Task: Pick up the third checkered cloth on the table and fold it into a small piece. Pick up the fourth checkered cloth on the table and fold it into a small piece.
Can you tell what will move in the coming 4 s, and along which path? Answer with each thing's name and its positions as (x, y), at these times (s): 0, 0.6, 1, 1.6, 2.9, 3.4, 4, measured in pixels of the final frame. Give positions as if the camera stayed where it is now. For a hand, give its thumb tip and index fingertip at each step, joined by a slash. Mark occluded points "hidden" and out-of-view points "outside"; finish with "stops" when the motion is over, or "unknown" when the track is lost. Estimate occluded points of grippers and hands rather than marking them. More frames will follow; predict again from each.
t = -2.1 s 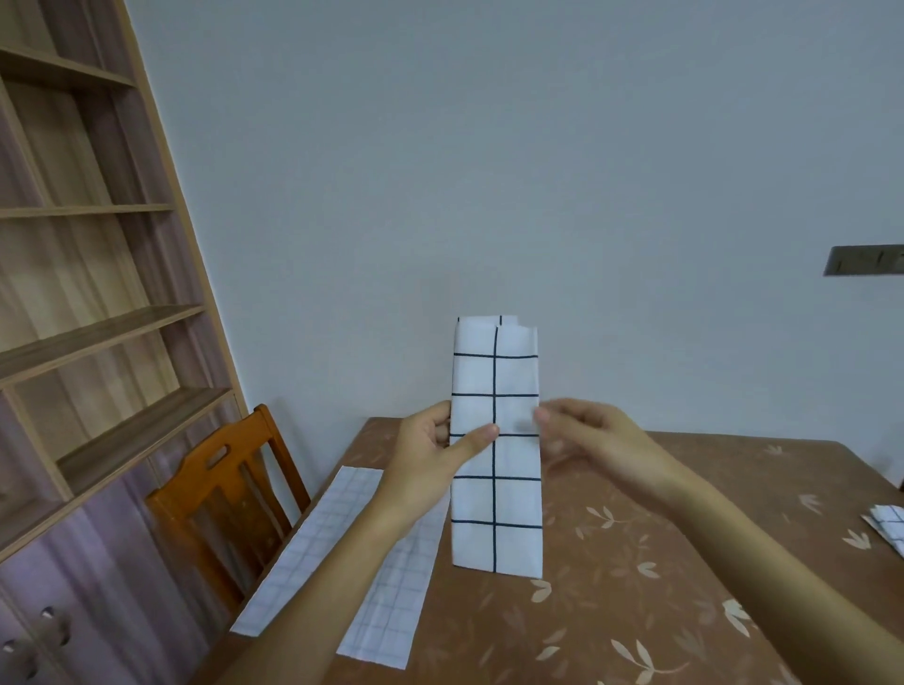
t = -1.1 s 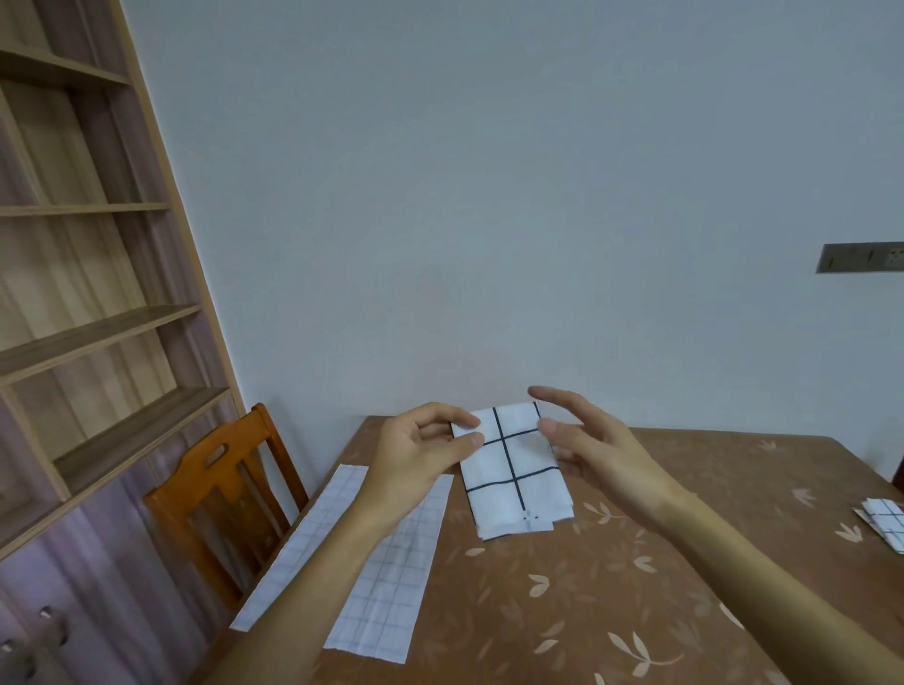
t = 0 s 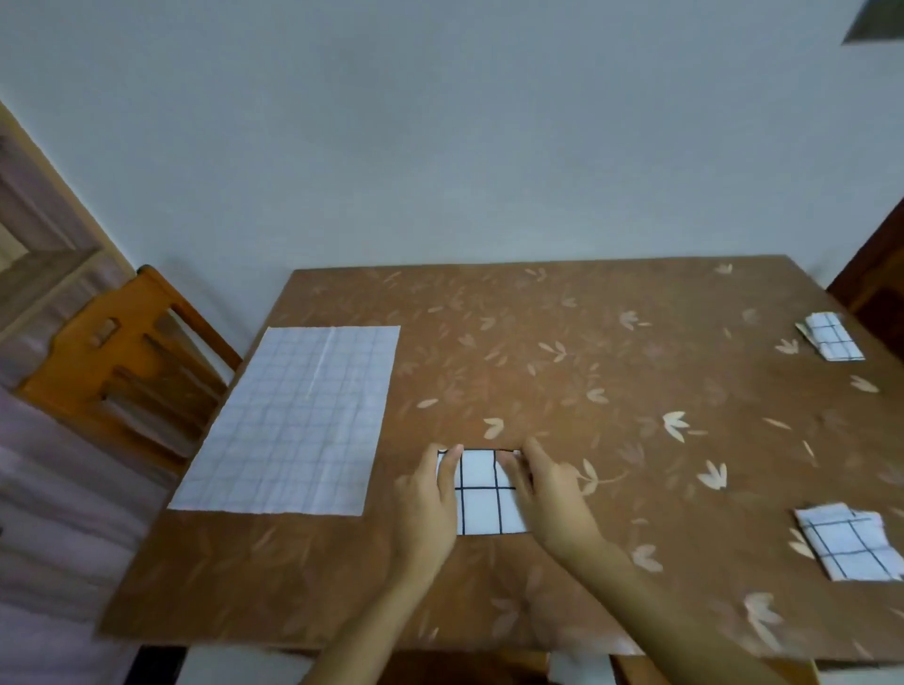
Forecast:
white checkered cloth: (486, 491) (482, 557) (490, 555) stops
left hand: (455, 447)/(453, 460) (448, 534)/(443, 531) (481, 563)/(468, 534) (459, 566)/(446, 551) outside (58, 659)/(74, 619) (210, 534)/(226, 505)
right hand: (504, 455)/(513, 474) (513, 538)/(514, 519) (484, 579)/(483, 549) (516, 567)/(502, 537) outside/(200, 666) (144, 620)/(162, 576) (306, 513)/(328, 496)

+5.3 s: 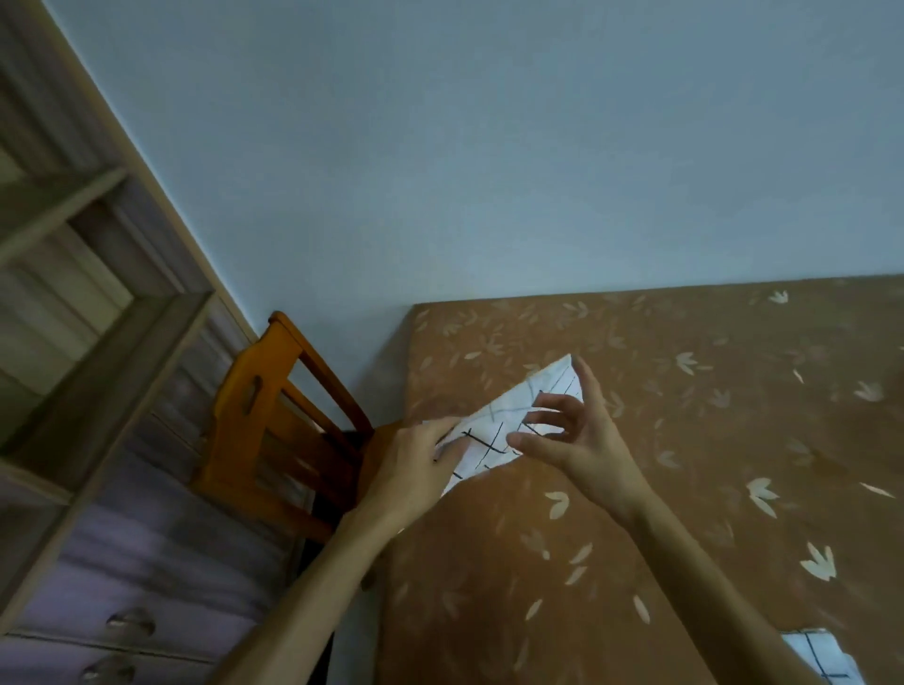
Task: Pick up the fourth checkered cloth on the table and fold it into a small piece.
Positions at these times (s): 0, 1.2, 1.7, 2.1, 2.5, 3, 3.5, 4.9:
white checkered cloth: (506, 424) (541, 394) (542, 395) (497, 396) (486, 390) (487, 367) (453, 340) (448, 416)
left hand: (465, 438)/(472, 435) (457, 217)/(480, 205) (488, 213)/(483, 222) (533, 250)/(541, 216) (535, 236)/(549, 186) (472, 217)/(474, 211) (416, 204)/(400, 158) (538, 350)/(530, 278)
right hand: (511, 441)/(564, 355) (566, 296)/(574, 248) (564, 266)/(556, 250) (544, 259)/(530, 267) (555, 263)/(543, 261) (559, 265)/(554, 249) (531, 284)/(547, 308) (536, 312)/(545, 305)

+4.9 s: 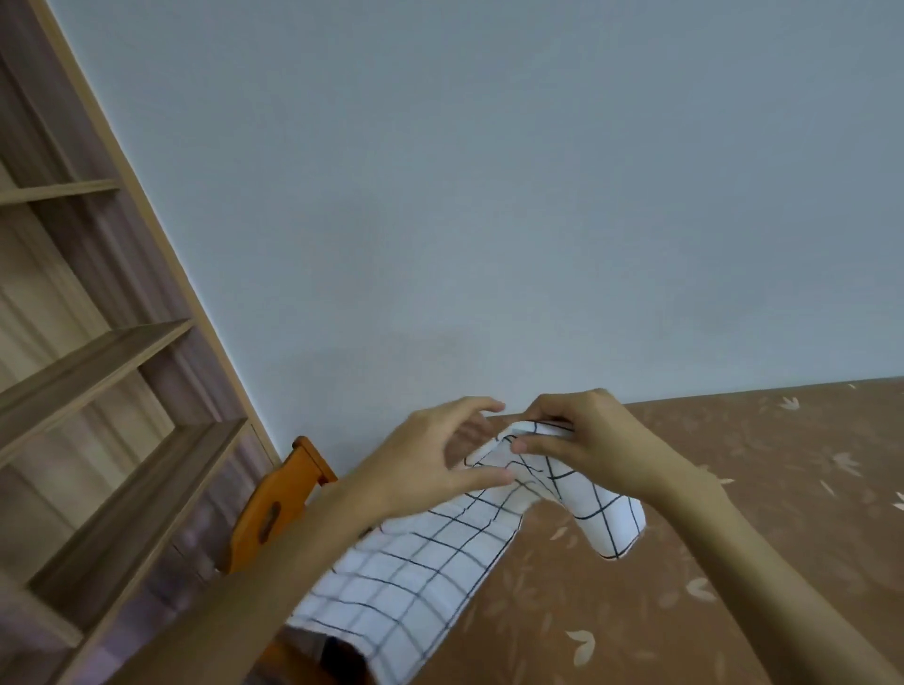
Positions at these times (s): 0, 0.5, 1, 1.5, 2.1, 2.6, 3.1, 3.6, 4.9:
white checkered cloth: (452, 544) (517, 523) (517, 492) (508, 509) (512, 487) (505, 479) (503, 445) (513, 445) (505, 475)
left hand: (514, 479)/(506, 414) (527, 457)/(513, 465) (468, 365)/(471, 375) (456, 440)/(444, 396) (438, 388)/(439, 383) (460, 408)/(470, 394) (429, 365)/(456, 359) (436, 373)/(459, 381) (424, 375)/(430, 357)
right hand: (511, 444)/(521, 437) (548, 372)/(557, 371) (533, 469)/(541, 411) (531, 418)/(537, 384) (532, 464)/(539, 361) (541, 418)/(581, 366) (557, 377)/(551, 373) (560, 367)/(608, 393) (568, 353)/(553, 335)

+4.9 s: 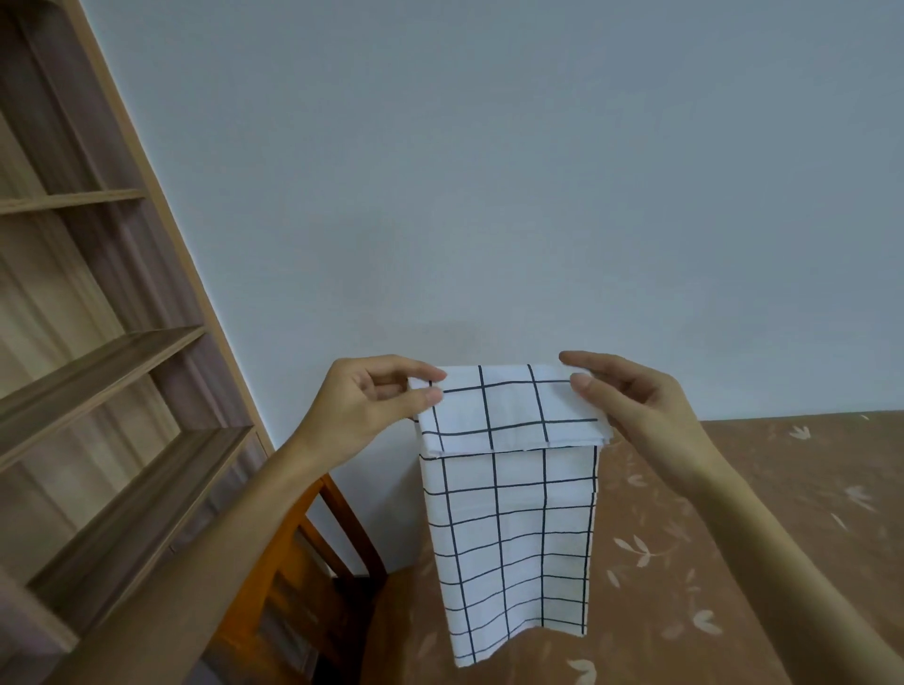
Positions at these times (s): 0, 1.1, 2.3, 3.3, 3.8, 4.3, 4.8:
white checkered cloth: (511, 494) (481, 484) (487, 494) (505, 498) (499, 478) (502, 498) (490, 460)
left hand: (433, 391)/(440, 373) (433, 407)/(433, 378) (434, 404)/(437, 395) (450, 424)/(461, 387) (435, 430)/(445, 391) (401, 407)/(425, 409) (436, 410)/(431, 366)
right hand: (577, 375)/(563, 356) (538, 428)/(534, 392) (587, 417)/(553, 408) (551, 386)/(532, 393) (549, 417)/(531, 405) (592, 413)/(558, 418) (537, 421)/(533, 402)

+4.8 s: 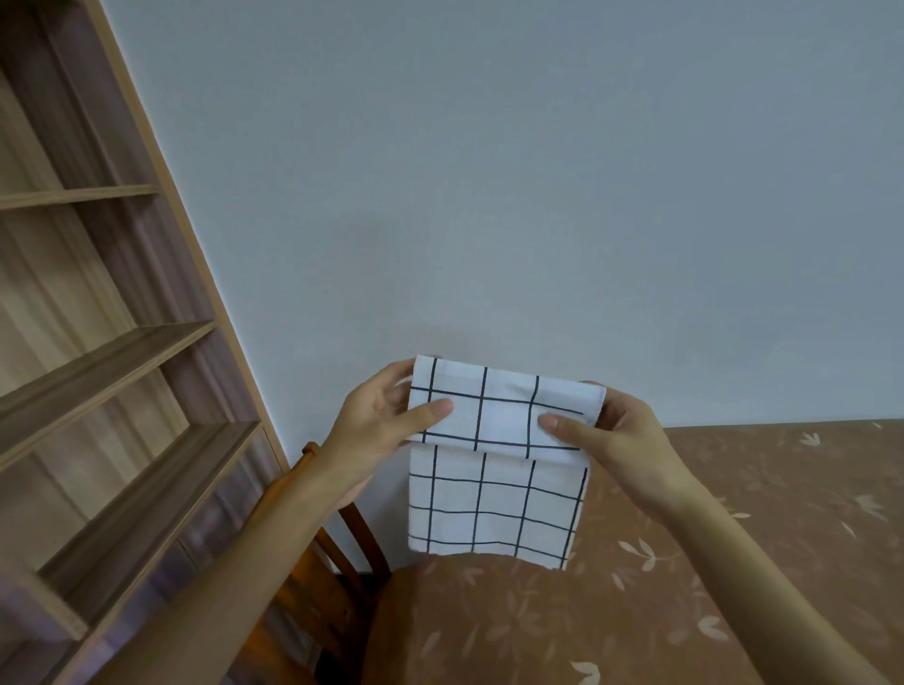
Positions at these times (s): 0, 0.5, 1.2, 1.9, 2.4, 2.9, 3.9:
white checkered cloth: (500, 459) (514, 474) (511, 478) (516, 463) (515, 449) (517, 435) (500, 508)
left hand: (447, 407)/(443, 364) (454, 436)/(453, 388) (416, 411)/(437, 416) (457, 454)/(450, 397) (453, 434)/(454, 395) (446, 443)/(449, 406) (484, 484)/(486, 467)
right hand: (547, 421)/(544, 402) (555, 423)/(544, 412) (599, 424)/(566, 432) (556, 425)/(557, 388) (560, 445)/(553, 415) (559, 448)/(547, 430) (529, 459)/(528, 438)

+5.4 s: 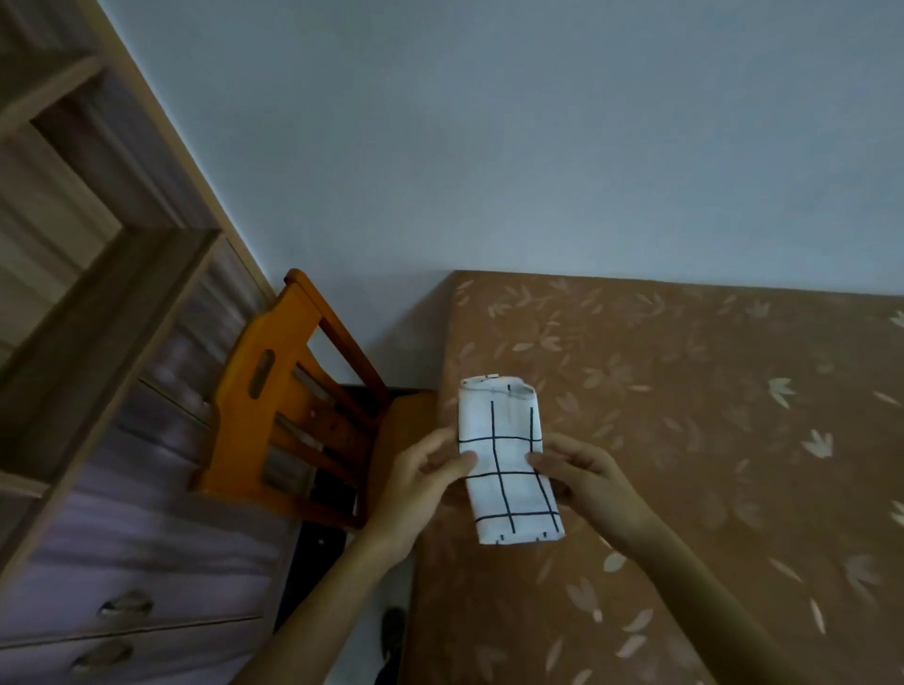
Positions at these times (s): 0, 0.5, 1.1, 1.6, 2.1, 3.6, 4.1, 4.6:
white checkered cloth: (506, 460) (501, 479) (494, 443) (498, 413) (492, 412) (462, 405) stops
left hand: (474, 455)/(480, 435) (482, 463)/(484, 458) (481, 441)/(477, 419) (485, 420)/(489, 402) (462, 432)/(457, 409) (456, 434)/(457, 418) (458, 425)/(457, 392) (451, 455)/(455, 444)
right hand: (535, 456)/(515, 446) (525, 431)/(512, 444) (507, 441)/(508, 437) (503, 415)/(518, 387) (509, 431)/(519, 406) (479, 419)/(478, 417) (465, 414)/(475, 402) (504, 450)/(497, 443)

